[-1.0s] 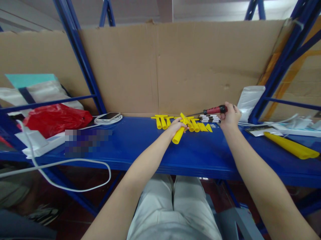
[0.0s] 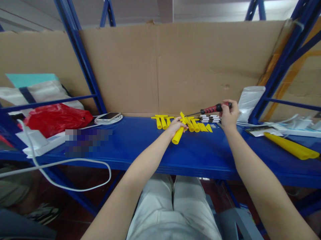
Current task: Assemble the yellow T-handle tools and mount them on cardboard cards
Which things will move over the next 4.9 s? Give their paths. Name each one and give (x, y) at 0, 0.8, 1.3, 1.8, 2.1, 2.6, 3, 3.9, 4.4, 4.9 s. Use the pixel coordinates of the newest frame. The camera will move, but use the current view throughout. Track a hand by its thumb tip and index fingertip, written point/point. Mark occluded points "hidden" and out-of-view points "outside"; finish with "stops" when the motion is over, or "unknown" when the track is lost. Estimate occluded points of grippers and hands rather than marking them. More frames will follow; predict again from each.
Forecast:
left hand: (186, 127)/(185, 117) (183, 125)/(179, 114) stops
right hand: (222, 102)/(225, 102) (220, 99)/(221, 106) (223, 97)/(219, 105) (222, 97)/(221, 106) (223, 96)/(219, 104) (221, 98)/(221, 107) (221, 98)/(219, 105) (224, 97)/(223, 106) stops

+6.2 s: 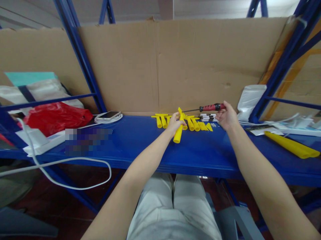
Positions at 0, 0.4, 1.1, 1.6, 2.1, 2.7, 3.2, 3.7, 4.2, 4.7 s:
red and black screwdriver: (206, 108) (206, 109) (206, 108) (206, 107) (209, 110) (199, 119) (189, 129) (193, 131) stops
left hand: (185, 124)/(182, 112) (185, 124)/(182, 112) (185, 125)/(182, 112) (185, 124)/(182, 112) (186, 125)/(183, 113) (182, 123)/(176, 112) (181, 123)/(176, 113) (184, 126)/(184, 117) (186, 129)/(190, 123) (186, 131)/(191, 126)
right hand: (223, 98)/(223, 107) (222, 98)/(221, 107) (220, 98)/(223, 106) (219, 98)/(223, 106) (222, 99)/(226, 109) (205, 107)/(212, 113) (195, 130)/(200, 128) (196, 134)/(203, 132) (199, 129)/(204, 130) (206, 122)/(209, 125)

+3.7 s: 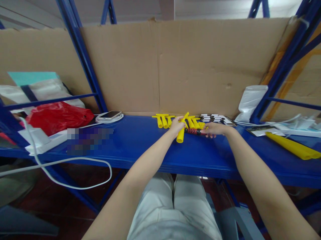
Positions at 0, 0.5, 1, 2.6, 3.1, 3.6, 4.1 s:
black and white cardboard card: (226, 121) (226, 121) (226, 121) (228, 120) (229, 104) (197, 114) (195, 116)
left hand: (184, 126)/(185, 117) (187, 129)/(191, 123) (187, 131)/(191, 126) (188, 128)/(187, 122) (189, 129)/(184, 128) (188, 126)/(184, 130) (185, 122)/(184, 125)
right hand: (197, 134)/(204, 133) (200, 129)/(205, 130) (207, 123)/(210, 125) (227, 121)/(230, 119) (235, 110)/(239, 107) (204, 118)/(206, 117) (202, 120)/(205, 119)

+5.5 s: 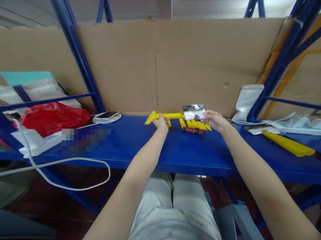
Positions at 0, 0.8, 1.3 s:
yellow T-handle tool: (159, 117) (192, 124) (194, 128)
black and white cardboard card: (194, 111) (187, 114) (189, 114)
left hand: (160, 113)/(160, 114) (183, 117)/(182, 116) (185, 118)/(185, 117)
right hand: (201, 114)/(203, 113) (193, 114)/(197, 115) (195, 115)/(197, 116)

